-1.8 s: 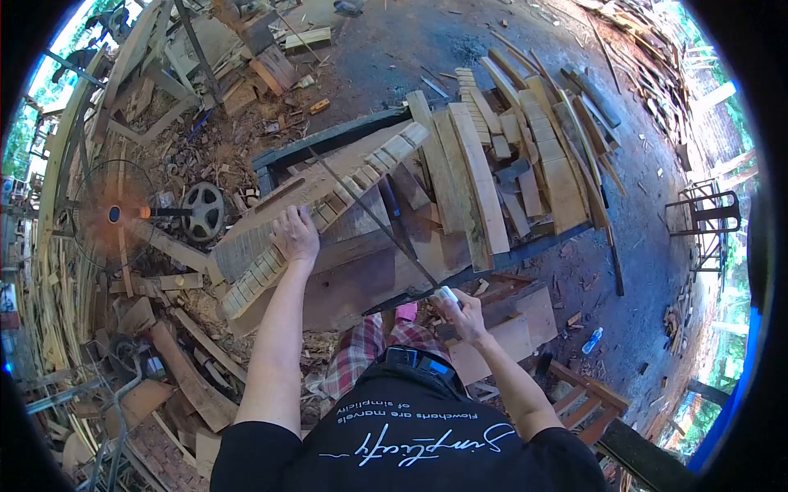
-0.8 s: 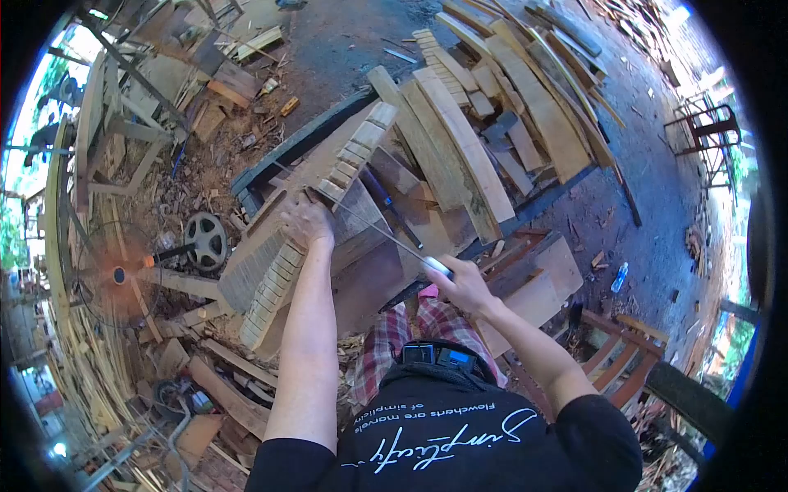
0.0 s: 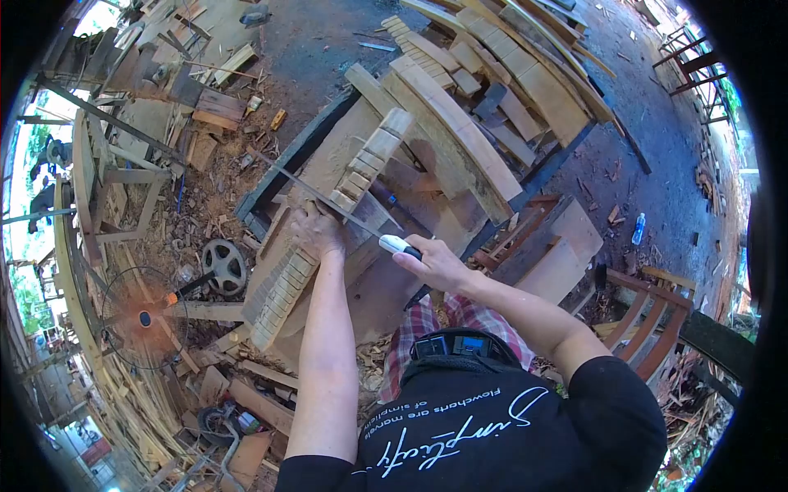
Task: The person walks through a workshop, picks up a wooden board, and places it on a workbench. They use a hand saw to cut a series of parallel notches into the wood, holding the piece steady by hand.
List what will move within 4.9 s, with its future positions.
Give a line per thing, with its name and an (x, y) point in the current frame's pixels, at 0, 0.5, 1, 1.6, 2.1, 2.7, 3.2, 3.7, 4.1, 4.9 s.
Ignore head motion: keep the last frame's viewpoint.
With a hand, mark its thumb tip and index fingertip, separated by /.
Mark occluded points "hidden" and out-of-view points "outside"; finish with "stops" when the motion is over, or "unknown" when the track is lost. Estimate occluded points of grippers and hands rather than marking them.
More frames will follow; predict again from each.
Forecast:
hand saw with white and black handle: (342, 212) (330, 201) (372, 232) (382, 233) (392, 240) (461, 261) (388, 240) (363, 232) (352, 229) (394, 246)
right hand: (395, 255)/(404, 250) (370, 245)/(379, 243) (436, 291)/(437, 275) (443, 283)/(442, 275) (458, 291)/(457, 282) (538, 326)/(533, 320) (462, 289)/(460, 291) (420, 274)/(427, 272) (400, 269)/(409, 268) (463, 297)/(463, 287)

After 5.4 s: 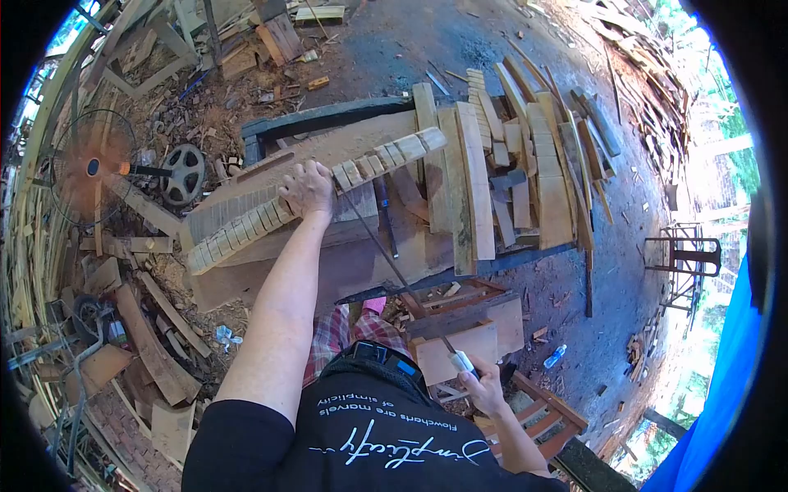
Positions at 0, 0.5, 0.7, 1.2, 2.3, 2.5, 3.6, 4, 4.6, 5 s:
hand saw with white and black handle: (405, 284) (423, 280) (476, 253) (466, 218) (363, 193) (367, 201) (375, 220) (397, 208) (448, 210) (383, 207)
curved wooden board with parallel notches: (314, 189) (310, 194) (308, 198) (289, 202) (291, 203) (292, 201) (292, 203) (288, 203) (282, 207) (307, 192)
left hand: (315, 166)/(312, 171) (318, 167)/(314, 172) (321, 165)/(314, 171) (305, 186)/(289, 189) (337, 165)/(330, 174) (337, 165)/(329, 175) (331, 159)/(327, 166) (336, 163)/(330, 168) (268, 238)/(242, 208) (305, 213)/(283, 185)
right hand: (459, 374)/(457, 363) (501, 377)/(489, 381) (563, 394)/(537, 382) (484, 317)/(484, 314) (380, 258)/(392, 247) (387, 267)/(398, 256) (400, 303)/(410, 288) (426, 288)/(440, 266) (468, 303)/(474, 295) (428, 295)/(434, 286)

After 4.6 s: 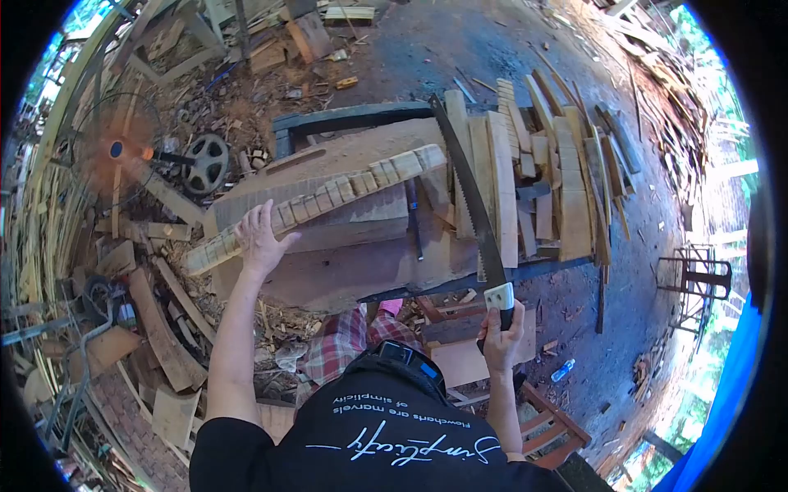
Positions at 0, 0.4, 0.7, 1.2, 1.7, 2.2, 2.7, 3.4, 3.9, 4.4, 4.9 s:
hand saw with white and black handle: (479, 216) (416, 209) (372, 223) (344, 214) (340, 215) (337, 212) (333, 209) (354, 236) (363, 238) (363, 242) (360, 236)
curved wooden board with parallel notches: (314, 202) (340, 189) (339, 189) (344, 181) (347, 181) (351, 180) stops
left hand: (297, 232)/(273, 200) (336, 210)/(316, 180) (307, 228)/(286, 199) (321, 220)/(299, 189) (315, 231)/(301, 197) stops
right hand: (492, 308)/(498, 301) (454, 298)/(460, 289) (422, 305)/(429, 291) (389, 286)/(397, 273) (382, 276)/(388, 261) (374, 271)/(380, 256) (374, 265)/(380, 252) (393, 287)/(396, 275) (403, 298)/(407, 285) (405, 301)/(411, 292) (405, 300)/(409, 291)

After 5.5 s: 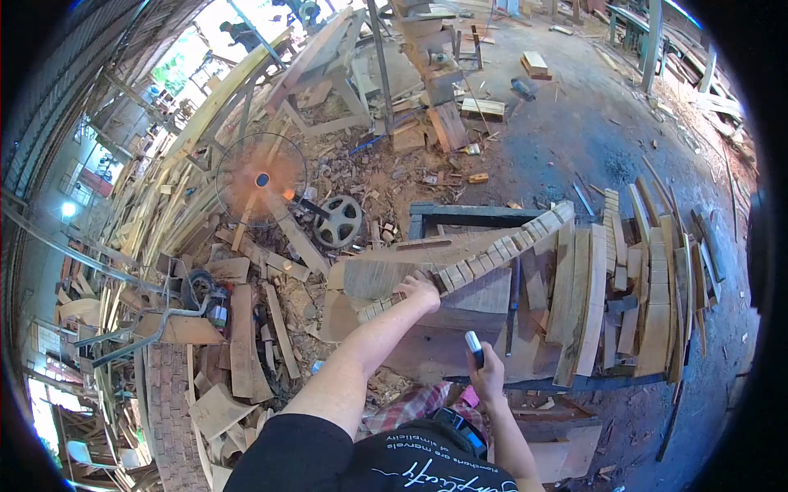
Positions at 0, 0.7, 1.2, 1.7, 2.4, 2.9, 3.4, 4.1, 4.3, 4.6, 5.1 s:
hand saw with white and black handle: (452, 303) (460, 319) (463, 320) (462, 320) (451, 298) (452, 303) (456, 310) (452, 306) stops
right hand: (474, 359)/(481, 355) (484, 379)/(491, 376) (480, 381)/(488, 377) (481, 378)/(488, 374) (474, 356)/(480, 352) (473, 361)/(481, 354) (478, 367)/(486, 360) (471, 359)/(480, 352) (469, 349)/(477, 341) stops

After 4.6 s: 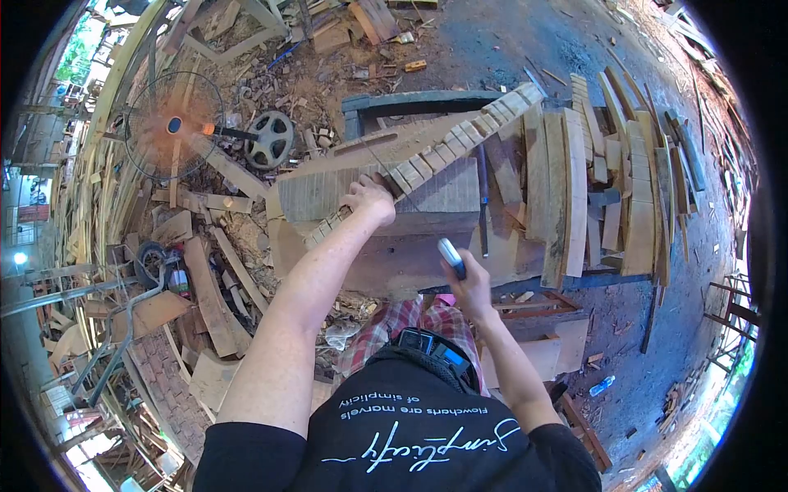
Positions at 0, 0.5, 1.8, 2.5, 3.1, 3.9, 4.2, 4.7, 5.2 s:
hand saw with white and black handle: (416, 207) (415, 205) (425, 225) (407, 202) (410, 195) (428, 218) (422, 214) (420, 212) (413, 204)
left hand: (376, 214)/(367, 182) (376, 214)/(366, 182) (377, 214)/(365, 181) (383, 221)/(372, 186) (387, 214)/(375, 178) (390, 203)/(373, 181) stops
right hand: (446, 266)/(454, 258) (442, 263)/(450, 252) (463, 294)/(471, 286) (428, 252)/(443, 248) (430, 246)/(445, 243) (453, 279)/(462, 277) (459, 281)/(467, 280) (457, 277)/(467, 277) (453, 272)/(463, 273)

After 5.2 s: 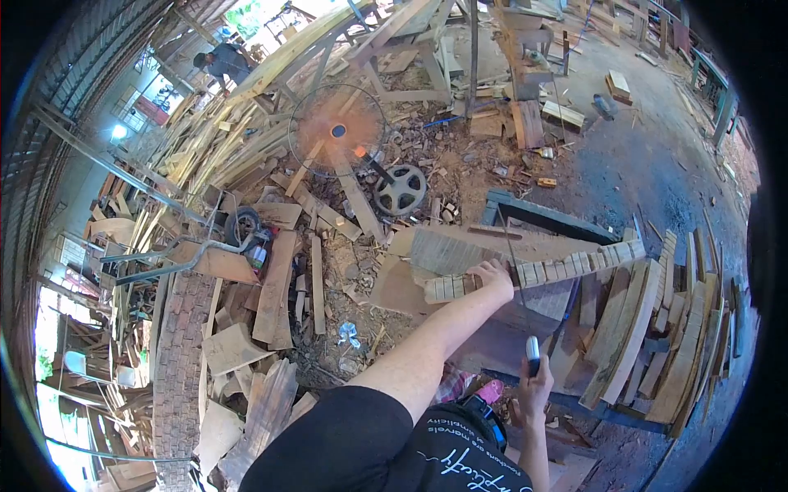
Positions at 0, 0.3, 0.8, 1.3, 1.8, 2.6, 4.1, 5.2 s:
hand saw with white and black handle: (521, 293) (519, 282) (518, 282) (522, 294) (520, 297) (527, 349) (502, 272) (506, 294)
left hand: (497, 287)/(490, 268) (497, 288)/(493, 268) (497, 286)/(493, 267) (496, 290)/(491, 269) (492, 292)/(494, 265) (490, 293)/(491, 262) (483, 264)/(480, 259) (326, 57)/(291, 39)
right hand: (526, 357)/(532, 361) (525, 344)/(531, 348) (525, 345)/(532, 351) (524, 348)/(532, 351) (525, 354)/(533, 356) (524, 425)/(530, 419) (509, 345)/(516, 347) (513, 363)/(526, 363)

